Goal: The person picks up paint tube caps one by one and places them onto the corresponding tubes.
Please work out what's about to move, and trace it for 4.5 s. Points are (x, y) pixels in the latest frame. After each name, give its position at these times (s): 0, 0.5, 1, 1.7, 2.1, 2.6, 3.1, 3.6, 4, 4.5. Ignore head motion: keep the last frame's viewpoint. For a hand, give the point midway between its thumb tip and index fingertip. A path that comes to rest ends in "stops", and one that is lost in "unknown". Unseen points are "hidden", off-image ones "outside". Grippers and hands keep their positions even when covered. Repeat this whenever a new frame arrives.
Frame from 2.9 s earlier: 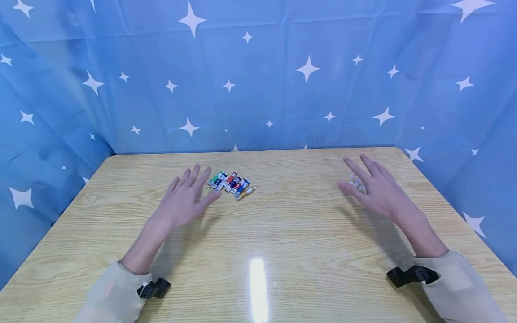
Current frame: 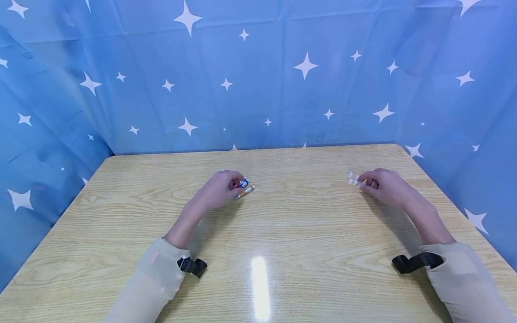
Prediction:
orange paint tube: (245, 192) (245, 192) (248, 193) (248, 193) (248, 195) (251, 190) (255, 188) (257, 186) (262, 185) (268, 187)
small white cap: hidden hidden hidden hidden hidden hidden (338, 177) (328, 175) (319, 175) (306, 176)
left hand: (251, 187) (252, 188) (252, 194) (250, 197) (250, 198) (253, 194) (257, 193) (260, 192) (265, 191) (271, 193)
right hand: (366, 185) (365, 187) (363, 188) (364, 186) (363, 183) (354, 180) (346, 179) (337, 178) (329, 178) (315, 180)

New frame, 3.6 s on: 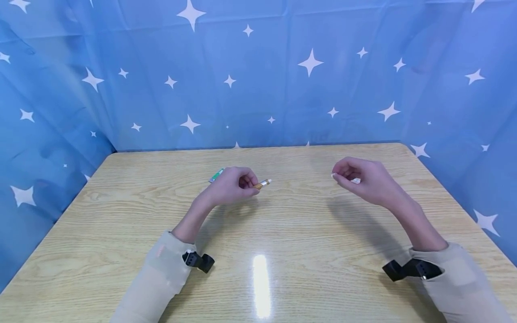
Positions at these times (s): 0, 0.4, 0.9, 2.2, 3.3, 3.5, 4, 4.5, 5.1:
orange paint tube: (260, 185) (265, 184) (272, 186) (275, 189) stops
small white cap: (333, 175) (323, 174) (311, 175) (290, 182) (290, 182) (290, 183) (292, 186) stops
left hand: (263, 191) (268, 190) (274, 192) (277, 195) (280, 195) stops
right hand: (341, 177) (333, 177) (320, 179) (299, 185) (299, 186) (299, 185) (299, 187) (303, 189) (304, 190)

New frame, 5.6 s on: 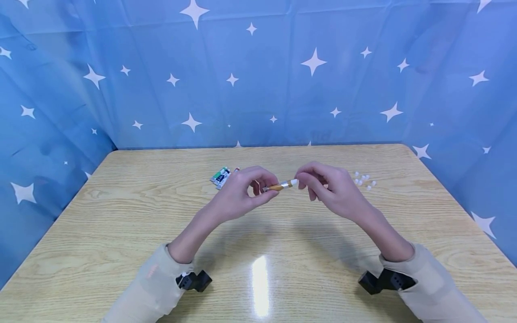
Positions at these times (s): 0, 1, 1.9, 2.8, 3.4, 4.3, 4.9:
orange paint tube: (279, 187) (279, 186) (281, 188) (280, 187) (280, 185) (274, 181) (266, 182)
small white cap: (295, 182) (295, 182) (297, 184) (296, 183) (296, 182) (288, 176) (279, 177)
left hand: (284, 191) (284, 191) (286, 193) (286, 191) (286, 190) (279, 185) (271, 186)

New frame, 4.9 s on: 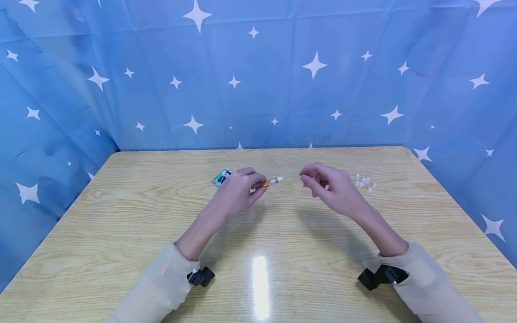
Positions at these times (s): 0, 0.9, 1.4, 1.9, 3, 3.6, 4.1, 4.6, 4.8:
orange paint tube: (267, 183) (264, 190) (264, 198) stops
small white cap: (280, 179) (275, 187) (272, 195) stops
left hand: (273, 188) (269, 194) (266, 201) (268, 202) (258, 185) (258, 186) stops
right hand: (308, 179) (314, 176) (317, 175) (319, 174) (332, 168) (345, 162) (357, 162) (370, 171) (372, 177)

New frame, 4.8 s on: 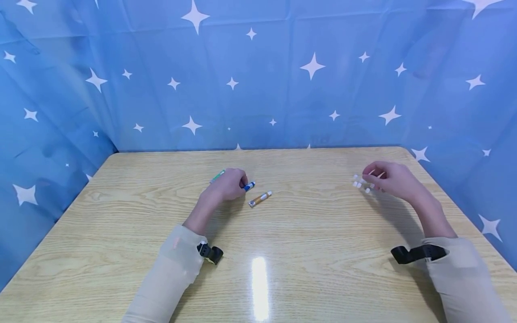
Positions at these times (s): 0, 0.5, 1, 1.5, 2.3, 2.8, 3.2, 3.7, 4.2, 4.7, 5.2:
blue paint tube: (248, 187) (248, 187) (248, 187) (249, 185) (256, 183) (263, 184) (270, 183) (275, 189) (278, 195) (283, 196) (283, 196)
small white cap: (368, 190) (368, 190) hidden hidden (343, 176) (331, 174) (321, 175) (311, 182) (303, 189) (298, 193) (298, 193)
left hand: (252, 188) (251, 190) (250, 191) (253, 188) (261, 186) (269, 187) (276, 187) (281, 192) (285, 198) (289, 199) (290, 200)
right hand: (369, 177) (370, 186) (370, 190) (368, 185) (351, 176) (338, 177) (329, 178) (320, 184) (312, 192) (308, 195) (307, 194)

